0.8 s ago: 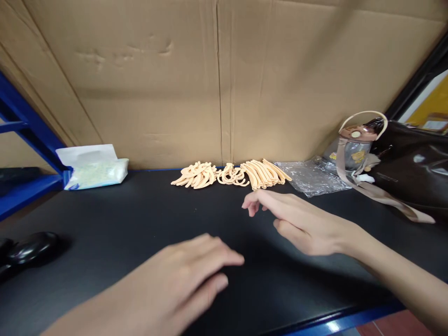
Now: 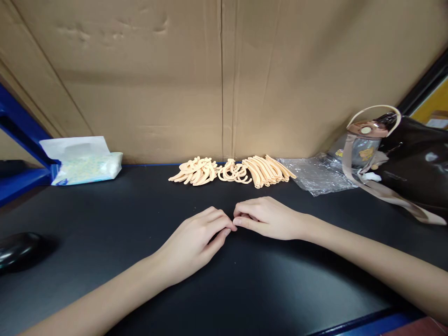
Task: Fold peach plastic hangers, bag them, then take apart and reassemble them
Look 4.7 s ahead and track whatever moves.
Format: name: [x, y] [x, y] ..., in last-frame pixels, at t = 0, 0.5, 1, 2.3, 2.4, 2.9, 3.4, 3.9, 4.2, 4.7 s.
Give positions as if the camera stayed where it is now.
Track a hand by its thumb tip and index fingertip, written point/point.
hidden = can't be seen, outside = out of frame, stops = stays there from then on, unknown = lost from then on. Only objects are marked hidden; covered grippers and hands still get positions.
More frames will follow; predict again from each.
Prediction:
left hand: [228, 229]/[236, 234] [219, 219]/[227, 225] [191, 171]/[190, 173] [215, 241]/[215, 252] [214, 243]/[213, 254] [202, 204]/[203, 188] [203, 203]/[199, 184] stops
right hand: [236, 221]/[240, 227] [258, 210]/[255, 220] [253, 209]/[244, 214] [264, 197]/[263, 207] [262, 198]/[262, 208] [259, 201]/[263, 208] [258, 201]/[263, 207] [260, 203]/[263, 208] stops

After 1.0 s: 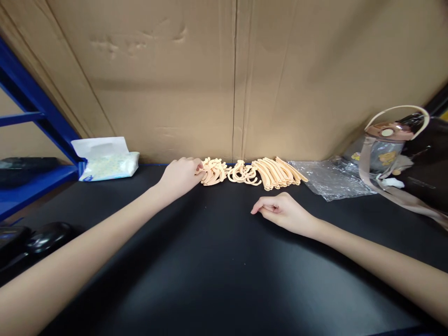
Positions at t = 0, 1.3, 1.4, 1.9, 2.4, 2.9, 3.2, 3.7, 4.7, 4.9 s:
flat peach S-curved hanger piece: hidden hidden hidden hidden hidden hidden hidden [198, 176] [239, 166] [260, 204]
left hand: [202, 171]/[201, 173] [225, 240]/[225, 251] [224, 242]/[223, 252] [212, 203]/[213, 188] [213, 202]/[210, 184] [211, 200]/[208, 185] [212, 201]/[208, 185] [213, 202]/[208, 183] [220, 209]/[241, 185] [223, 232]/[252, 223]
right hand: [262, 211]/[253, 215] [274, 199]/[273, 209] [272, 200]/[272, 210] [269, 203]/[273, 210] [268, 203]/[273, 209] [269, 205]/[273, 210] [270, 205]/[273, 211] [271, 206]/[273, 210] [268, 199]/[264, 192] [281, 178]/[266, 180]

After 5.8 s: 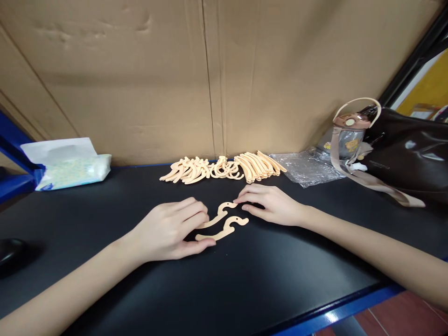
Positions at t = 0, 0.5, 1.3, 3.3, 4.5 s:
left hand: [212, 237]/[202, 228] [210, 231]/[211, 228] [209, 231]/[212, 229] [201, 216]/[205, 217] [193, 197]/[193, 196]
right hand: [244, 207]/[235, 205] [235, 182]/[233, 181] [221, 173]/[226, 177] unknown

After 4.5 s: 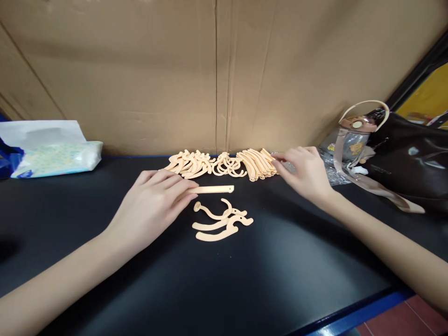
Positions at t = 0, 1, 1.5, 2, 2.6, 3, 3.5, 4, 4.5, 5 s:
long grooved peach hanger arm: [206, 189] [196, 194] [196, 194] [196, 194] [199, 195] [223, 201] [222, 200] [221, 194] stops
long grooved peach hanger arm: hidden [274, 162] [300, 156] [279, 207] [277, 208] [233, 194] [224, 195] [222, 189] stops
left hand: [196, 193]/[195, 191] [180, 174]/[181, 183] [186, 179]/[187, 180] [184, 196]/[191, 190] [175, 197]/[180, 198] [201, 203]/[202, 192] [203, 205]/[208, 195] [206, 197]/[201, 194] [204, 198]/[203, 192] [200, 199]/[203, 190]
right hand: [275, 162]/[272, 162] [280, 166]/[283, 169] [314, 134]/[303, 130] [254, 193]/[249, 189] [290, 224]/[303, 220] [250, 198]/[250, 201] [245, 207]/[238, 197] [245, 197]/[238, 195] [245, 197]/[245, 198] [247, 198]/[244, 199]

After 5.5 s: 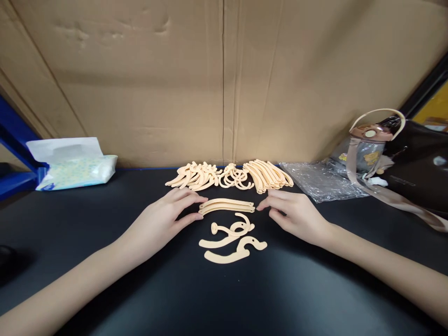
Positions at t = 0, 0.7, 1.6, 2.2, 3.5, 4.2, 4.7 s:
peach plastic hanger hook: [233, 232] [233, 232] [251, 228] [254, 191] [267, 192] [259, 192] [254, 193]
long grooved peach hanger arm: [226, 207] [231, 207] [231, 207] [231, 207] [231, 219] [173, 249] [195, 221]
left hand: [204, 215]/[205, 202] [213, 233]/[226, 233] [222, 229]/[240, 229] [253, 201]/[253, 204] [207, 204]/[200, 210] [210, 201]/[211, 208] [220, 231]/[229, 226]
right hand: [273, 206]/[259, 211] [271, 210]/[259, 219] [265, 211]/[257, 209] [271, 208]/[256, 184] [263, 208]/[268, 205] [256, 215]/[249, 207] [256, 214]/[251, 210]

